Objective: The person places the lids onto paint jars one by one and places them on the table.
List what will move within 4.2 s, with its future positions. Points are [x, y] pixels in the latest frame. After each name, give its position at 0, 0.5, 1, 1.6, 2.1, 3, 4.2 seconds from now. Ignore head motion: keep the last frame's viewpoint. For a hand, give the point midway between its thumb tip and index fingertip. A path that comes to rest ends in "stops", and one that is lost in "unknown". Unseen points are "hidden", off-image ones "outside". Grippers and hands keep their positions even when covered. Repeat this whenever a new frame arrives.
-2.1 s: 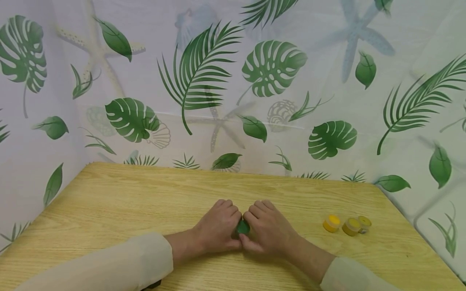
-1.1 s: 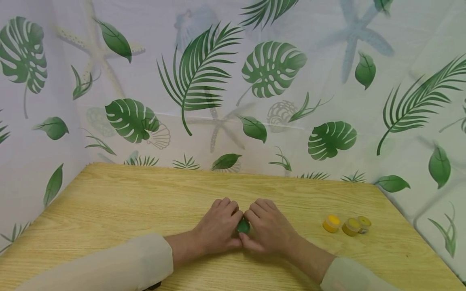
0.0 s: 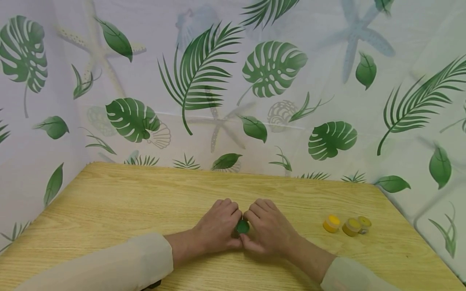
small paint jar with green lid: [242, 227] [244, 229] [243, 228] [244, 230] [246, 231] [246, 233] [305, 225]
left hand: [249, 225] [250, 227] [250, 225] [250, 228] [253, 230] [250, 233] [195, 209]
right hand: [251, 220] [252, 224] [250, 220] [251, 223] [251, 226] [251, 227] [308, 217]

